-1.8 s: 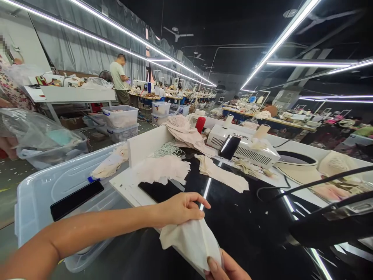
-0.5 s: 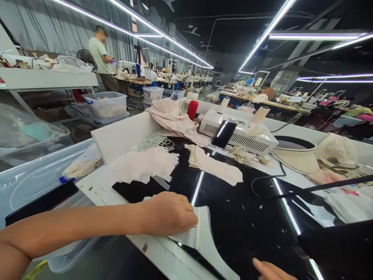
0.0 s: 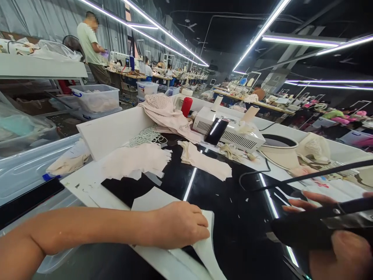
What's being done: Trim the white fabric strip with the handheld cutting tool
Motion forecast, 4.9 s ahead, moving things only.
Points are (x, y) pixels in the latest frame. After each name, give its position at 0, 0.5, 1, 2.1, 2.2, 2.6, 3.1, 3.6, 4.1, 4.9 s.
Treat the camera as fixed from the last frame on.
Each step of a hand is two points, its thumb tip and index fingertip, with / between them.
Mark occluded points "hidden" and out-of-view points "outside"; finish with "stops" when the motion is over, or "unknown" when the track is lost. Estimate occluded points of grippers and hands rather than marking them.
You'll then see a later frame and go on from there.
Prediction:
white fabric piece: (184, 222) (179, 221) (176, 217) (177, 216) (177, 216) (176, 217) (176, 215) (176, 216) (174, 213) (173, 213)
black handheld cutting tool: (304, 214) (293, 198) (273, 187) (277, 190) (276, 188) (270, 182) (270, 181) (270, 181) (266, 180) (271, 182)
left hand: (194, 226)/(192, 236) (210, 240)/(202, 234) (211, 247)/(206, 235) (211, 244)/(205, 236) (211, 244)/(205, 236) (211, 241)/(205, 236) (212, 239)/(207, 233) (211, 241)/(206, 234) (206, 233)/(200, 235) (206, 236)/(203, 232)

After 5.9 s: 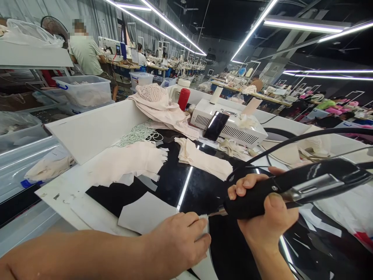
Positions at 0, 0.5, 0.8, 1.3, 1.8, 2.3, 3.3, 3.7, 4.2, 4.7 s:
white fabric piece: (168, 217) (168, 217) (168, 217) (169, 217) (169, 217) (177, 219) (167, 206) (166, 204) stops
black handheld cutting tool: (281, 191) (281, 192) (282, 191) (279, 191) (276, 191) (317, 218) (343, 252) (329, 240) (319, 233) (312, 222)
left hand: (205, 247)/(201, 239) (205, 246)/(200, 240) (205, 246)/(200, 240) (205, 244)/(200, 241) (204, 243)/(200, 240) (192, 216)/(192, 216) (198, 228)/(192, 240) (200, 228)/(192, 239) (197, 225)/(189, 239) (195, 225)/(190, 239)
right hand: (265, 187)/(269, 171) (262, 188)/(269, 172) (259, 186)/(269, 172) (254, 184)/(267, 171) (251, 187)/(262, 171) (297, 210)/(298, 187) (316, 247)/(311, 211) (306, 234)/(300, 203) (297, 227)/(295, 199) (285, 214)/(288, 194)

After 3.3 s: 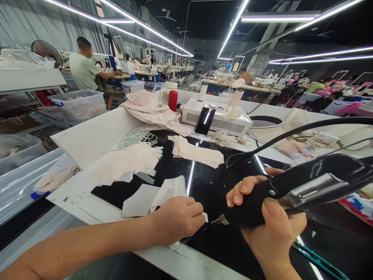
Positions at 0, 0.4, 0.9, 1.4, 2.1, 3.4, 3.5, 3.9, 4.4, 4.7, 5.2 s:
black handheld cutting tool: (283, 194) (276, 189) (271, 186) (267, 181) (269, 187) (260, 183) (253, 179) (247, 178) (260, 187) (262, 188) (254, 188)
left hand: (196, 213)/(191, 224) (197, 213)/(192, 224) (194, 210)/(189, 223) (193, 211)/(190, 223) (194, 211)/(191, 223) (190, 208)/(186, 216) (191, 209)/(187, 216) (193, 210)/(188, 216) (190, 207)/(186, 217) stops
right hand: (262, 193)/(267, 173) (257, 186)/(262, 169) (252, 183)/(259, 167) (247, 177)/(255, 164) (247, 184)/(257, 167) (238, 175)/(254, 162) (231, 174)/(248, 161) (225, 170)/(243, 161) (238, 179)/(257, 167) (240, 180)/(257, 167) (233, 181)/(250, 169)

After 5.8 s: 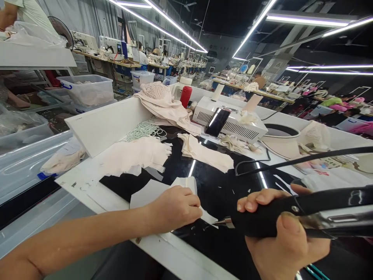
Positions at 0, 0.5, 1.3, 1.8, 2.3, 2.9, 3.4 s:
white fabric piece: (176, 192) (177, 192) (183, 222) (180, 220) (177, 219) stops
black handheld cutting tool: (300, 214) (300, 207) (291, 189) (281, 183) (275, 181) (272, 180) (276, 184)
left hand: (196, 208)/(190, 216) (196, 206)/(195, 209) (204, 217)/(208, 203) (197, 219)/(203, 206) (191, 217)/(200, 205) stops
right hand: (275, 201)/(291, 189) (270, 194)/(288, 185) (263, 181)/(276, 173) (249, 176)/(270, 170) (243, 173)/(259, 174) (241, 172)/(257, 171) (241, 179)/(256, 176)

